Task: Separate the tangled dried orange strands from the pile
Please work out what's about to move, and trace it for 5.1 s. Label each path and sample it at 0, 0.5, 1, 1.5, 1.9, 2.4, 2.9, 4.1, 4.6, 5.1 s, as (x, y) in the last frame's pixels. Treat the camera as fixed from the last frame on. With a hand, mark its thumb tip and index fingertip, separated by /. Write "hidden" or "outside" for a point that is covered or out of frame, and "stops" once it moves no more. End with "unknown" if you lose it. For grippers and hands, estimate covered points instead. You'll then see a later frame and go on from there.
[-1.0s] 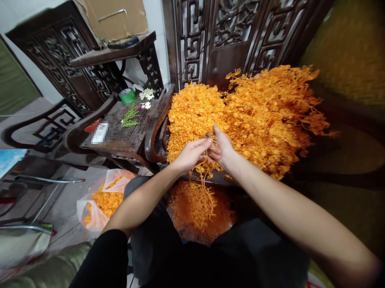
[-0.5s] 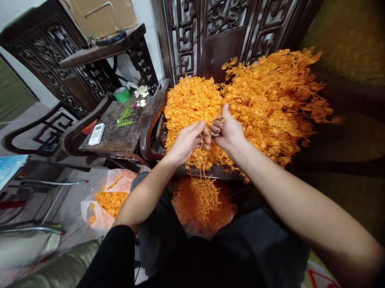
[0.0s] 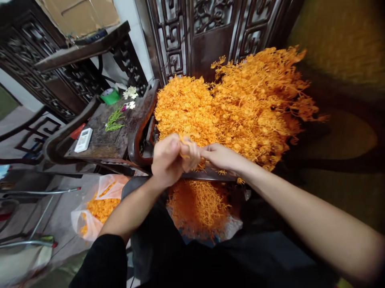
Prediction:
orange branching sprig: (191, 152) (195, 159) (179, 178) (183, 154) (193, 160) (190, 146) (173, 137) (161, 158) (172, 165) (169, 167)
left hand: (177, 138)/(182, 163) (191, 221)/(201, 221) (181, 160)/(179, 161) (184, 146)/(183, 159) (179, 139)/(178, 153) (184, 130)/(193, 130) (177, 125)/(173, 130) (164, 156)/(159, 168) (169, 166)/(167, 174) (163, 172)/(153, 183)
right hand: (190, 150)/(199, 164) (183, 150)/(185, 162) (169, 187)/(177, 189) (182, 146)/(182, 143) (229, 109)/(233, 120) (209, 132)/(201, 125) (173, 187)/(171, 190) (191, 108)/(201, 118) (189, 121)/(197, 130) (167, 155)/(179, 154)

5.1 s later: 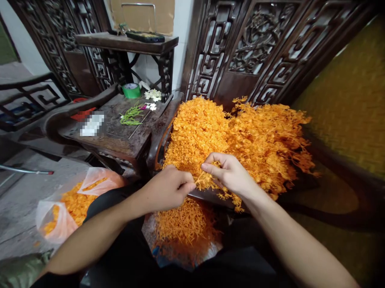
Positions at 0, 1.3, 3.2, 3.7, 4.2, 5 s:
orange branching sprig: (198, 181) (182, 218) hidden hidden hidden hidden
orange branching sprig: hidden hidden outside (237, 106) (207, 148) (213, 149)
left hand: (192, 184)/(181, 193) (175, 212)/(172, 218) (264, 155)/(256, 142) (289, 130)/(271, 125) (213, 166)/(201, 148) (201, 154)/(195, 136)

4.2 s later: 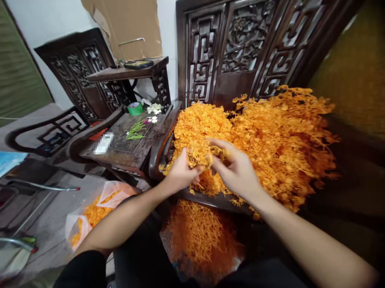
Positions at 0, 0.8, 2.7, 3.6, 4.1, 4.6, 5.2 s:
orange branching sprig: (202, 154) (207, 154) (197, 191) (219, 186) (187, 171) (186, 167) (229, 180)
left hand: (209, 171)/(197, 154) (194, 160)/(190, 143) (209, 166)/(204, 181) (230, 160)/(228, 174) (185, 161)/(190, 157) (187, 166)/(183, 164) (233, 177)/(222, 173)
right hand: (210, 155)/(209, 138) (223, 153)/(215, 147) (249, 131)/(244, 142) (271, 138)/(274, 145) (201, 153)/(199, 159) (195, 154)/(189, 161) (247, 161)/(253, 168)

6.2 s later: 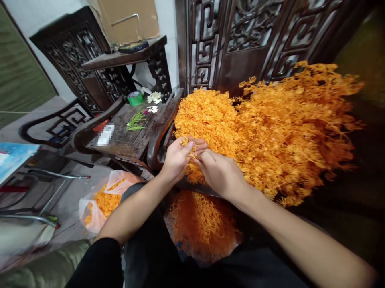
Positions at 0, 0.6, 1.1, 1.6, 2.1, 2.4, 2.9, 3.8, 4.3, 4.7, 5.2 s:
orange branching sprig: (192, 152) (194, 151) (207, 155) (218, 152) (215, 159) (208, 162) (208, 168) (208, 157) (196, 153) (197, 161) (219, 160)
left hand: (199, 141)/(195, 140) (196, 138)/(193, 137) (211, 137)/(213, 132) (219, 147)/(225, 136) (217, 148)/(214, 152) (213, 145)/(202, 150) (214, 148)/(207, 154) (210, 145)/(213, 144) (190, 133)/(194, 137) (183, 127)/(186, 133) (230, 160)/(217, 157)
right hand: (197, 160)/(195, 162) (200, 154)/(201, 153) (231, 156)/(230, 157) (222, 147)/(220, 143) (227, 141)/(229, 147) (262, 122)/(265, 130) (216, 154)/(218, 163) (207, 161)/(203, 155) (195, 200)/(193, 204) (220, 156)/(215, 152) (226, 144)/(229, 157)

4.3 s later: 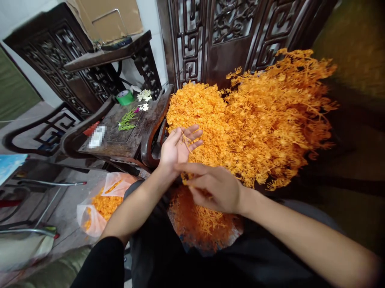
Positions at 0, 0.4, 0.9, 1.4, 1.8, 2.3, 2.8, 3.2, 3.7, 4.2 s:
orange branching sprig: (188, 146) (189, 153) (210, 150) (215, 139) (203, 141) (195, 146) (219, 142) (223, 145) (201, 140) (179, 137)
left hand: (180, 126)/(184, 130) (173, 120)/(176, 125) (220, 148)/(208, 146) (217, 134)/(207, 139) (198, 131)/(186, 138) (191, 138)/(176, 141) (234, 145)/(207, 139) (241, 151)/(214, 140) (207, 134)/(189, 132) (195, 141)/(179, 135)
right hand: (189, 189)/(188, 194) (210, 145)/(205, 142) (215, 133)/(219, 145) (224, 112)/(223, 123) (210, 123)/(208, 120) (209, 137)/(210, 141) (229, 135)/(232, 140) (230, 133)/(235, 142) (210, 130)/(217, 137) (188, 135)/(196, 138)

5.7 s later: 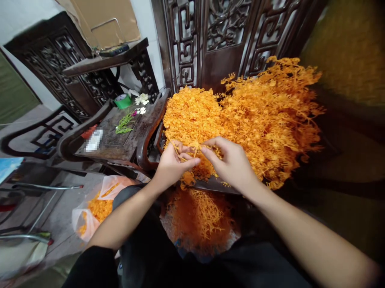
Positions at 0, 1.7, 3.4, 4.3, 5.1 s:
orange branching sprig: (191, 152) (201, 188) (182, 184) (156, 195) (185, 188)
left hand: (201, 159)/(181, 152) (214, 187)/(196, 184) (197, 145)/(197, 156) (183, 159)/(171, 166) (212, 162)/(199, 173)
right hand: (202, 149)/(201, 149) (192, 150)/(186, 164) (272, 111)/(262, 118) (249, 108)/(251, 116) (216, 162)/(215, 151)

